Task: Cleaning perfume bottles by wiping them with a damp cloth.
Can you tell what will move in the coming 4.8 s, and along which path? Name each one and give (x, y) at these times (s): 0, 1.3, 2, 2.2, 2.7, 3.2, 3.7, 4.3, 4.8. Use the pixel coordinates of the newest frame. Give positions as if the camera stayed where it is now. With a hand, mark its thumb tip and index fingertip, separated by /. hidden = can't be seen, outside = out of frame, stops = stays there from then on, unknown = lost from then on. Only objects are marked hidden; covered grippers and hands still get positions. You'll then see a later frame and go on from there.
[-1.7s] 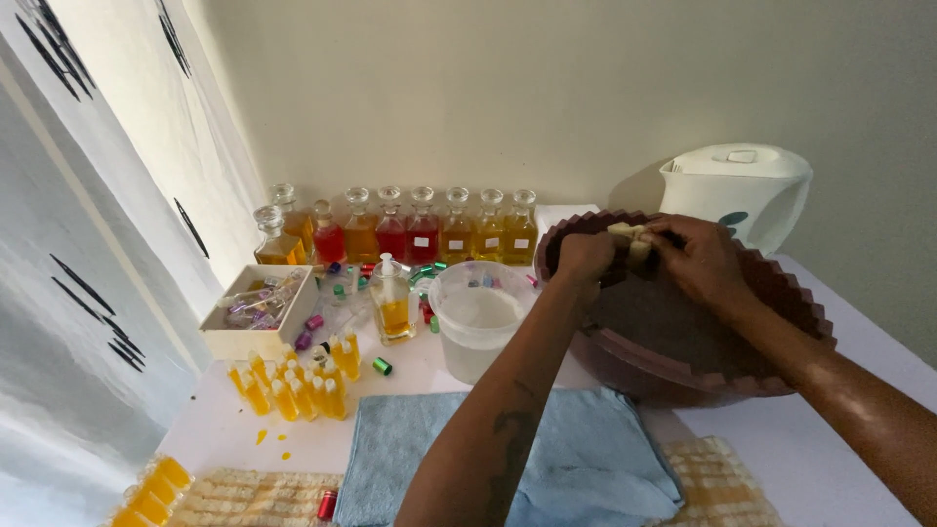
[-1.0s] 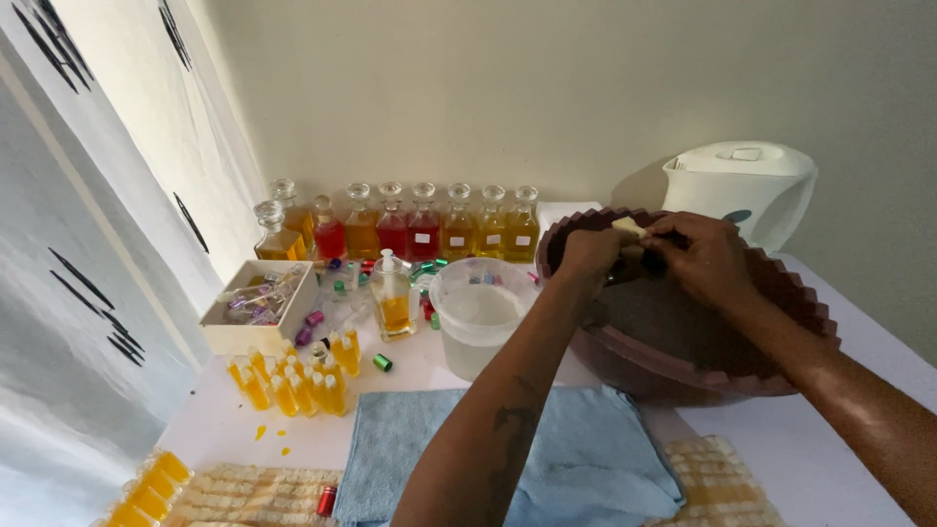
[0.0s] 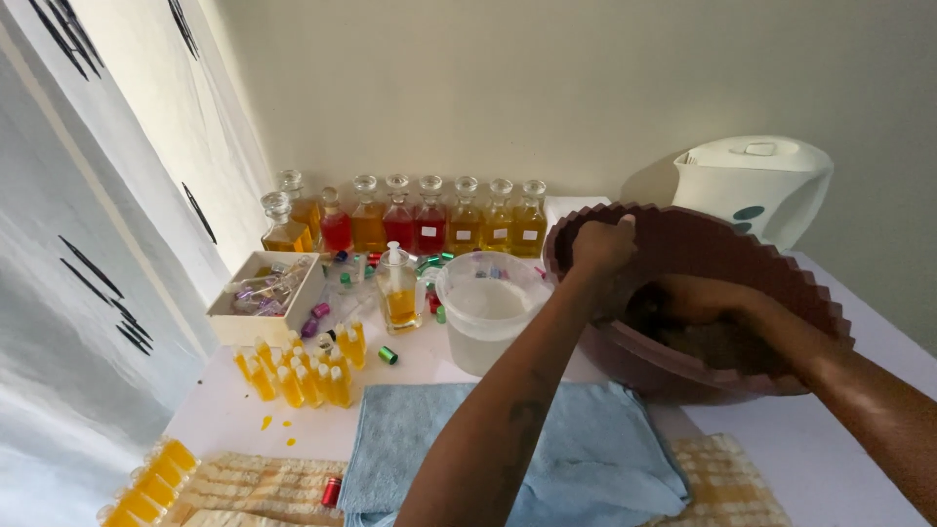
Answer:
yellow and green sponge: hidden (654, 239) (654, 237) (648, 237) (645, 231) (656, 237) (667, 227) (685, 333) (630, 225)
left hand: (627, 215)/(627, 237) (651, 221)/(642, 234) (652, 226)/(642, 238) (647, 232)/(635, 243) (640, 225)/(643, 221) (637, 230)/(645, 222) (639, 220)/(636, 221) (630, 213)/(632, 228) (624, 245)/(613, 244)
right hand: (662, 278)/(653, 280) (661, 220)/(659, 215) (661, 227)/(661, 220) (652, 235)/(654, 222) (654, 236)/(656, 224) (664, 226)/(660, 217) (668, 208)/(661, 205) (652, 301)/(642, 279) (645, 214)/(635, 207)

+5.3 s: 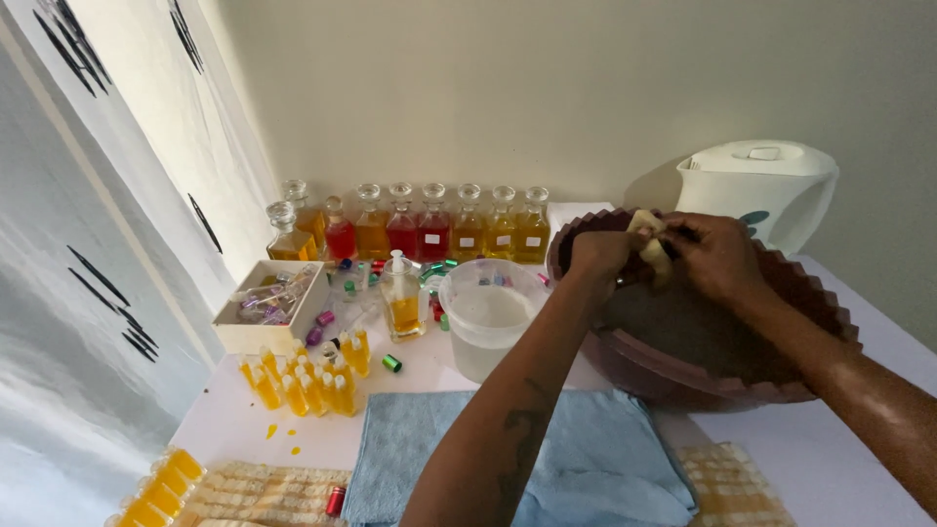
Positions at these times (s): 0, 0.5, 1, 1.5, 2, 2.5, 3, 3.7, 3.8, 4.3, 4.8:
yellow and green sponge: (650, 243) (645, 241) (630, 240) (635, 234) (623, 341) stops
small clear perfume applicator stick: hidden hidden hidden hidden hidden hidden hidden hidden hidden (680, 274) (685, 292)
left hand: (652, 243)/(639, 245) (653, 230)/(638, 236) (652, 241)/(638, 238) (657, 226)/(648, 223) (637, 239)/(633, 236) (636, 245)/(623, 237) (645, 239)/(644, 238) (651, 252)/(653, 248) (659, 260)/(662, 258) (626, 292)/(632, 288) (549, 371)/(554, 369)
right hand: (659, 230)/(655, 222) (658, 230)/(662, 224) (657, 241)/(657, 225) (666, 227)/(672, 215) (650, 257)/(639, 228) (686, 287)/(668, 274) (672, 295)/(662, 292) (557, 293)/(553, 292) (566, 297)/(563, 297) (694, 264)/(686, 265) (715, 289)/(699, 280)

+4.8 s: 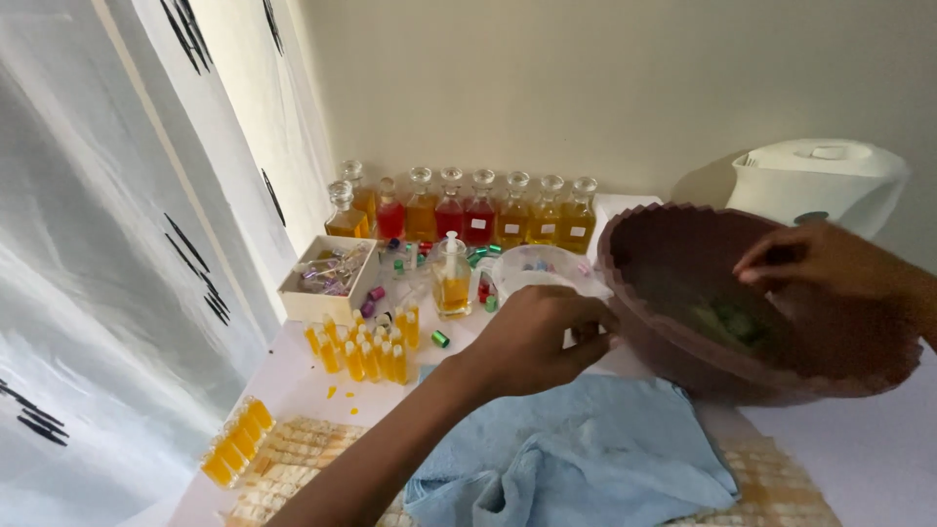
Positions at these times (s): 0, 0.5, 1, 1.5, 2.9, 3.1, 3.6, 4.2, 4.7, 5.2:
small clear perfume applicator stick: (735, 281) (623, 301) (537, 396) (560, 387) (544, 372) (520, 379) hidden hidden hidden hidden
light blue cloth: (571, 451) (571, 451) (550, 460) (563, 452) (552, 451) (556, 449) (558, 453) stops
left hand: (608, 340)/(612, 340) (564, 372)/(575, 349) (544, 400)/(544, 408) (563, 395)/(563, 387) (552, 378)/(556, 385) (545, 394)/(542, 370) (548, 397)/(549, 398) (545, 402)/(539, 402) (545, 401)/(547, 394) (551, 409)/(548, 407)
right hand: (767, 278)/(750, 270) (642, 306)/(638, 298) (546, 420)/(562, 407) (565, 390)/(575, 384) (562, 392)/(561, 378) (566, 383)/(567, 382) (559, 385)/(573, 408) (558, 391)/(570, 415) (562, 384)/(591, 409) (561, 401)/(568, 415)

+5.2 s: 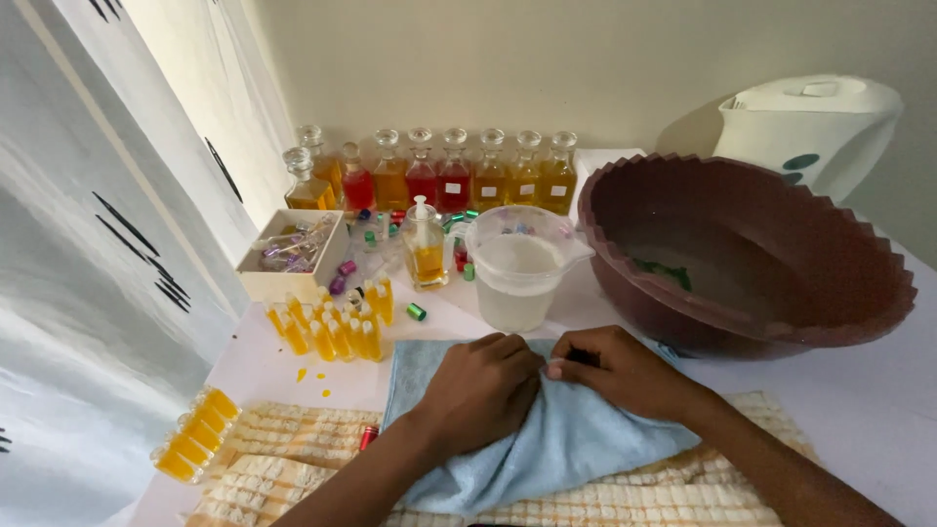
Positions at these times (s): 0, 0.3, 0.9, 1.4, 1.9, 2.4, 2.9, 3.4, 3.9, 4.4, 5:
left hand: (536, 380)/(533, 378) (534, 377)/(538, 371) (524, 385)/(527, 385) (534, 384)/(547, 372) (533, 386)/(532, 387) (540, 381)/(535, 379) (527, 386)/(534, 378) (540, 381)/(549, 368) (527, 387)/(542, 375) (538, 378)/(529, 380) (530, 390)/(532, 384)

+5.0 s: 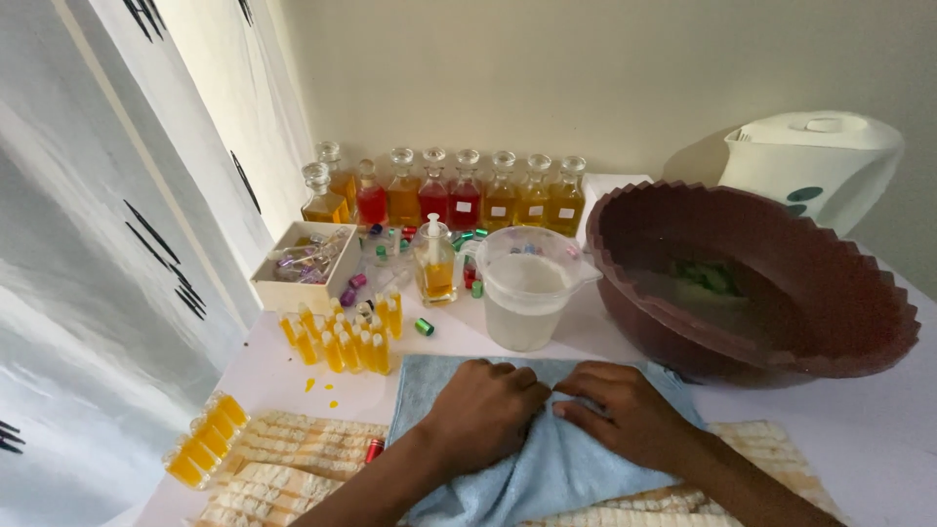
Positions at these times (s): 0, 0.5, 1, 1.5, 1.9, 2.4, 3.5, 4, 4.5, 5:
small clear perfume applicator stick: hidden hidden hidden hidden hidden hidden hidden hidden (519, 394) (534, 380)
left hand: (533, 410)/(535, 405) (537, 410)/(555, 396) (537, 407)/(544, 401) (541, 409)/(556, 397) (534, 410)/(549, 402) (541, 407)/(561, 392) (537, 408)/(552, 398) (543, 396)/(561, 396) (553, 413)/(562, 397) (543, 412)/(560, 373)
right hand: (554, 408)/(554, 394) (564, 399)/(571, 405) (562, 403)/(565, 399) (560, 404)/(578, 410) (558, 407)/(564, 406) (562, 401)/(580, 407) (566, 397)/(581, 407) (563, 402)/(568, 398) (562, 412)/(563, 386) (570, 414)/(567, 402)

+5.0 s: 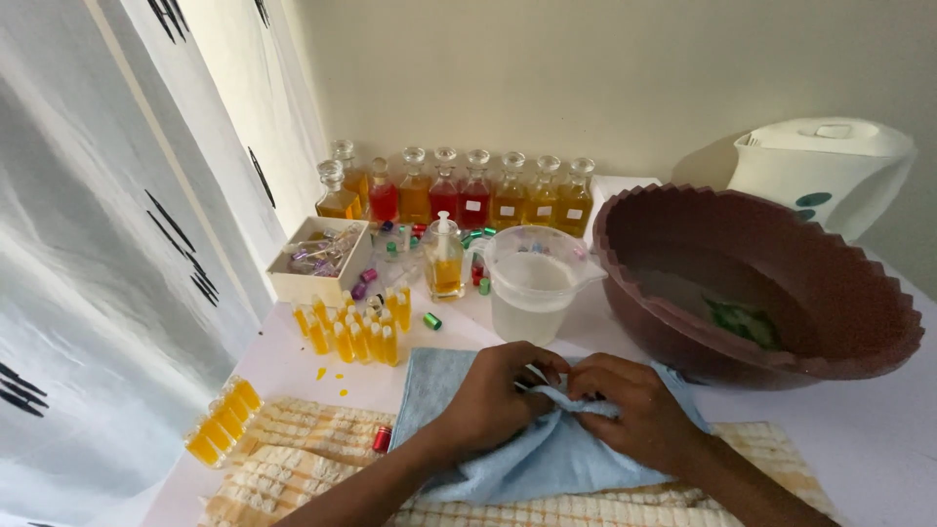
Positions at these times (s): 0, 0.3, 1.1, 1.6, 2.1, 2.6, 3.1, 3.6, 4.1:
small clear perfume applicator stick: (539, 375) (532, 372) (515, 367) (523, 371) (541, 380) (562, 391) (561, 384) (559, 377) (554, 393)
left hand: (547, 407)/(564, 369) (548, 393)/(565, 368) (514, 381)/(536, 364) (522, 388)/(534, 364) (550, 373)/(551, 367) (565, 383)/(569, 388) (556, 385)/(561, 393) (563, 400)/(569, 376) (550, 398)/(573, 355)
right hand: (574, 409)/(570, 397) (574, 402)/(570, 392) (627, 424)/(647, 411) (604, 378)/(616, 380) (595, 359)/(594, 370) (575, 386)/(569, 384) (563, 395)/(564, 384) (577, 387)/(571, 377) (572, 394)/(564, 384)

